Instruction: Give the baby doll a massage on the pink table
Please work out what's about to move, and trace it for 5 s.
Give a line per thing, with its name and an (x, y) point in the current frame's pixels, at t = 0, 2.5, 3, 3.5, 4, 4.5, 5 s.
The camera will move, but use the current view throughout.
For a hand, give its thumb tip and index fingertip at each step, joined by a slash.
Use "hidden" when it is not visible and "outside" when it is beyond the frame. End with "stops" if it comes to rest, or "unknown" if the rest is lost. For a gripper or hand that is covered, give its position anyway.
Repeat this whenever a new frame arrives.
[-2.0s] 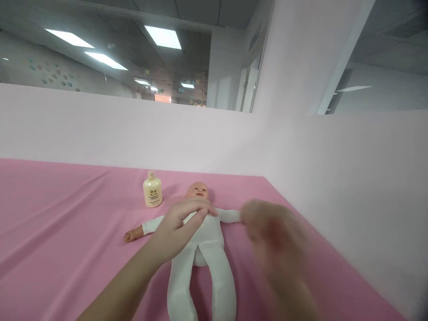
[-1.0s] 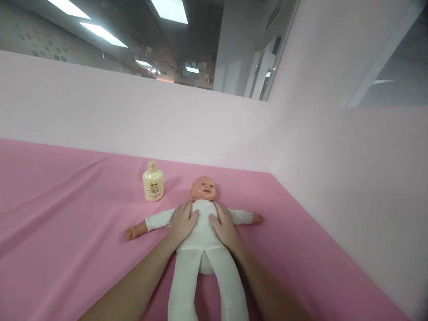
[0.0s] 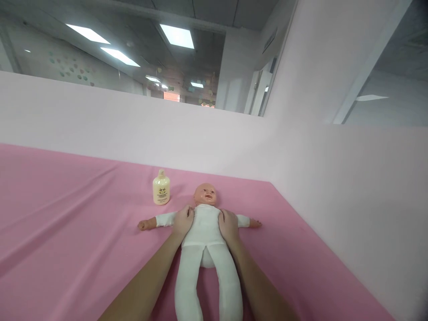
left hand: (191, 209)/(195, 209) (170, 202)/(166, 197) (187, 210)/(184, 210) (186, 208)/(183, 208) (181, 204)/(181, 211) (169, 199)/(174, 208) (179, 203)/(176, 209)
right hand: (222, 213)/(220, 211) (251, 210)/(259, 208) (244, 208)/(240, 215) (240, 208)/(237, 210) (239, 211)/(243, 206) (253, 207)/(246, 207) (242, 210)/(243, 210)

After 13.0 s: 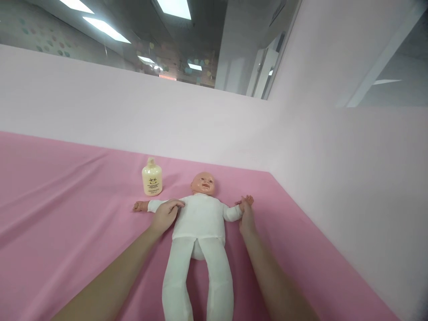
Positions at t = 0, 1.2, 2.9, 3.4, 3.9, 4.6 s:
left hand: (176, 206)/(184, 206) (184, 254)/(185, 225) (205, 280)/(214, 287) (208, 290)/(212, 281) (206, 282)/(213, 285) outside

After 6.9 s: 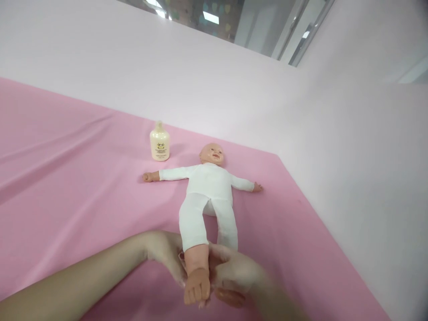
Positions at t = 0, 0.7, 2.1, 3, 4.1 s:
left hand: (185, 294)/(207, 282) (201, 261)/(214, 235) (196, 205)/(196, 203) (196, 228)/(199, 198) (200, 282)/(218, 238)
right hand: (205, 287)/(182, 257) (193, 304)/(186, 240) (218, 220)/(232, 200) (224, 247)/(198, 237) unknown

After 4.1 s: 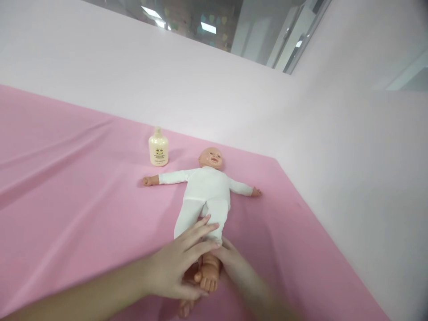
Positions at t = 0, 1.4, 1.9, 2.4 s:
left hand: (201, 294)/(219, 246) (203, 284)/(214, 239) (204, 296)/(219, 241) (200, 281)/(219, 244)

